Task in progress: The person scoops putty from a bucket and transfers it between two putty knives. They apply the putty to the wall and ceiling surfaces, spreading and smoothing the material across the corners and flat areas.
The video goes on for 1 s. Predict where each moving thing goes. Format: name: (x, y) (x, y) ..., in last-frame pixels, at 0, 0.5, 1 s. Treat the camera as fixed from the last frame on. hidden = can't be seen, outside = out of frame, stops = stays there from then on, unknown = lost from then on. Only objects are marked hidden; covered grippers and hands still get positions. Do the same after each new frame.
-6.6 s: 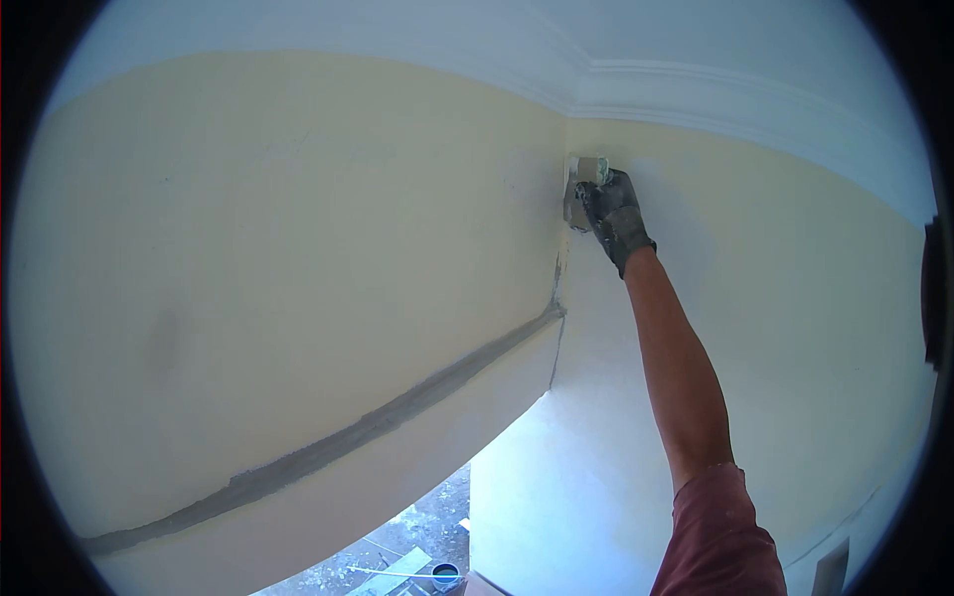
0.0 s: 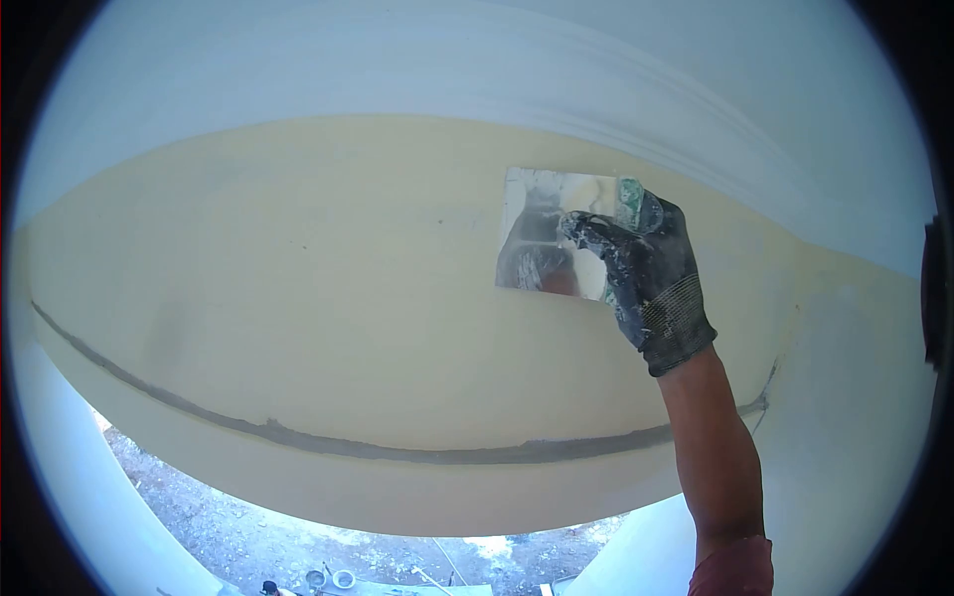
steel putty knife with green handle: hidden (360, 483) outside

